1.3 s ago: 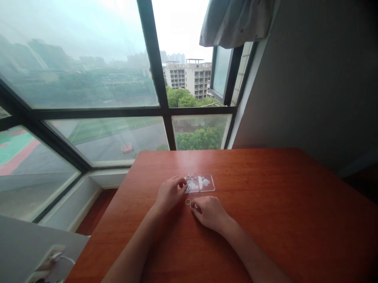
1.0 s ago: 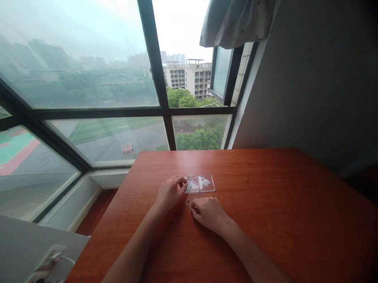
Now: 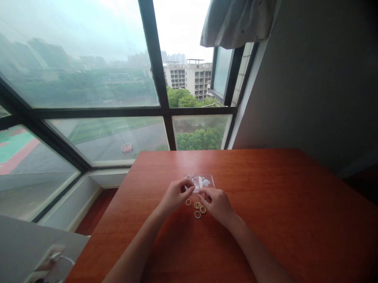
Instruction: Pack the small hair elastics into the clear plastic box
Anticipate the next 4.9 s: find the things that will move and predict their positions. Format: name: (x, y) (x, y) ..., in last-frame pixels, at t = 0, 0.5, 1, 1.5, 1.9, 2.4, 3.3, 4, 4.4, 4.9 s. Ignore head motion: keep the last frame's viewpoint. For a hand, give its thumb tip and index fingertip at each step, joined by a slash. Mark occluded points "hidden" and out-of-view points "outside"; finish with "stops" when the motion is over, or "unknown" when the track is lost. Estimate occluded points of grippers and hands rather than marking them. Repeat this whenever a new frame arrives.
small yellow hair elastic: (198, 215) (197, 215) (198, 200) (200, 193) hidden hidden hidden hidden hidden hidden
small yellow hair elastic: (203, 209) (203, 209) (203, 209) (203, 209) (203, 209) (203, 209) (200, 193) (191, 186) hidden hidden
left hand: (193, 188)/(193, 191) (184, 186)/(186, 187) (191, 188)/(192, 190) (199, 195)/(199, 196) (186, 187)/(187, 189) (183, 187)/(185, 188) (198, 195)/(199, 197) (191, 186)/(191, 188) stops
right hand: (200, 196)/(198, 197) (199, 213)/(196, 214) (201, 200)/(199, 201) (201, 194)/(201, 195) (204, 193)/(202, 194) (207, 201)/(204, 203) (204, 194)/(204, 194) (204, 196)/(202, 197) (200, 200)/(200, 201) (200, 202)/(200, 204)

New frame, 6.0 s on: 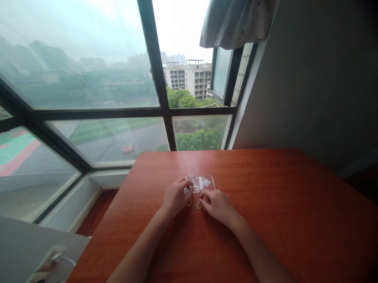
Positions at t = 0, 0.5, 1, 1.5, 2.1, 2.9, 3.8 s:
small yellow hair elastic: (200, 205) (200, 206) (201, 192) (192, 187) hidden hidden hidden
small yellow hair elastic: (204, 206) (204, 206) (204, 206) (207, 207) (205, 203) (201, 193) (193, 183)
left hand: (192, 188)/(193, 189) (190, 187)/(192, 188) (198, 195)/(200, 197) (191, 188)/(192, 188) (193, 195)/(195, 198) (196, 194)/(198, 196) (191, 184)/(193, 186)
right hand: (203, 201)/(201, 202) (202, 204)/(201, 205) (204, 193)/(204, 194) (209, 203)/(207, 205) (207, 202)/(207, 203) (204, 195)/(203, 195) (202, 200)/(200, 201)

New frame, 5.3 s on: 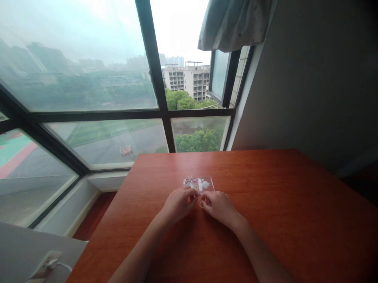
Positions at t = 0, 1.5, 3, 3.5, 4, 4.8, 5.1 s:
clear plastic hinged box: (198, 185) (198, 185) (199, 185) (198, 190) (201, 191) stops
bunch of colorful hair elastics: hidden (193, 188) (193, 188) (198, 192) (201, 195) stops
left hand: (195, 199)/(197, 200) (190, 187)/(191, 189) (188, 197)/(187, 180) (195, 202)/(193, 185) (199, 203)/(196, 189) stops
right hand: (204, 202)/(203, 203) (206, 194)/(205, 194) (208, 190)/(211, 180) (203, 198)/(199, 187) (202, 202)/(197, 191) stops

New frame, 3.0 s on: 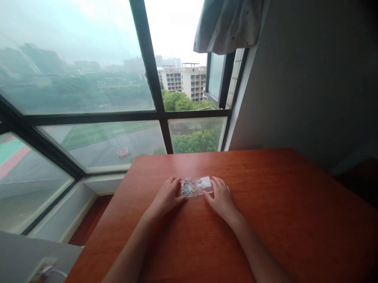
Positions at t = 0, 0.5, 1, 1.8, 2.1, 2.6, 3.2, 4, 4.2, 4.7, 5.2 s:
clear plastic hinged box: (197, 186) (196, 191) (199, 191) (200, 192) (201, 193) (201, 193) (202, 194) (209, 187) (231, 177) (230, 180) (232, 182)
bunch of colorful hair elastics: (189, 189) (195, 193) (199, 195) (200, 195) (201, 196) (202, 196) (203, 196) (209, 189) (231, 179) (232, 181) (233, 183)
left hand: (185, 198)/(184, 181) (193, 202)/(191, 186) (196, 204)/(193, 189) (197, 204)/(195, 189) (195, 205)/(195, 190) (199, 205)/(195, 190) (198, 205)/(197, 185) (193, 193)/(194, 189) (193, 195)/(195, 194) (192, 196)/(195, 194) (195, 198)/(197, 200)
right hand: (206, 191)/(208, 180) (201, 199)/(196, 187) (199, 203)/(195, 192) (201, 201)/(195, 190) (201, 202)/(195, 190) (201, 203)/(195, 193) (203, 204)/(197, 187) (209, 191)/(208, 175) (228, 181)/(230, 166) (221, 182)/(221, 172) (200, 198)/(198, 200)

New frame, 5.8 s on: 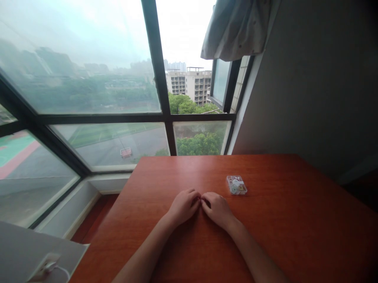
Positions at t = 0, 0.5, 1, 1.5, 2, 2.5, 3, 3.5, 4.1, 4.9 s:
clear plastic hinged box: (236, 186) (236, 186) (236, 186) (236, 186) (236, 186) (236, 186) (232, 184) (211, 190) (205, 194) (205, 195)
bunch of colorful hair elastics: (237, 187) (237, 187) (237, 187) (237, 187) (237, 187) (237, 187) (230, 185) (211, 192) (206, 196) (205, 196)
left hand: (198, 201)/(200, 203) (198, 201)/(200, 203) (198, 201)/(200, 203) (198, 201)/(200, 203) (198, 201)/(200, 203) (198, 201)/(201, 203) (198, 201)/(201, 203) (201, 207)/(203, 189) (201, 208)/(204, 185) (202, 209)/(203, 185)
right hand: (203, 201)/(201, 203) (203, 201)/(201, 203) (203, 201)/(201, 203) (204, 201)/(201, 203) (203, 201)/(201, 203) (211, 193)/(208, 193) (228, 187)/(230, 175) (208, 194)/(211, 179) (202, 199)/(204, 184) (201, 199)/(204, 184)

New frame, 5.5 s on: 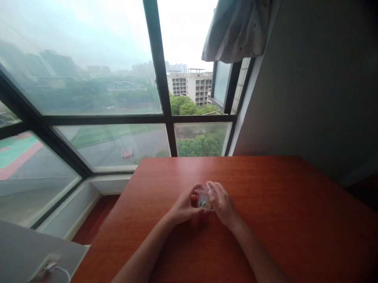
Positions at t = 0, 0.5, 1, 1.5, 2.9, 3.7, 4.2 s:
clear plastic hinged box: (205, 198) (168, 183) (167, 187) (164, 177) (187, 177) stops
bunch of colorful hair elastics: (203, 202) (169, 184) (172, 194) stops
left hand: (208, 213)/(205, 188) (172, 191)/(170, 175) (163, 197)/(171, 178) (170, 183)/(164, 168) (170, 193)/(171, 194) (190, 192)/(190, 197) (202, 201)/(203, 206)
right hand: (210, 192)/(206, 184) (212, 191)/(211, 181) (211, 192)/(210, 182) (217, 188)/(213, 183) (203, 190)/(198, 185) (206, 192)/(204, 198) (205, 196)/(205, 204)

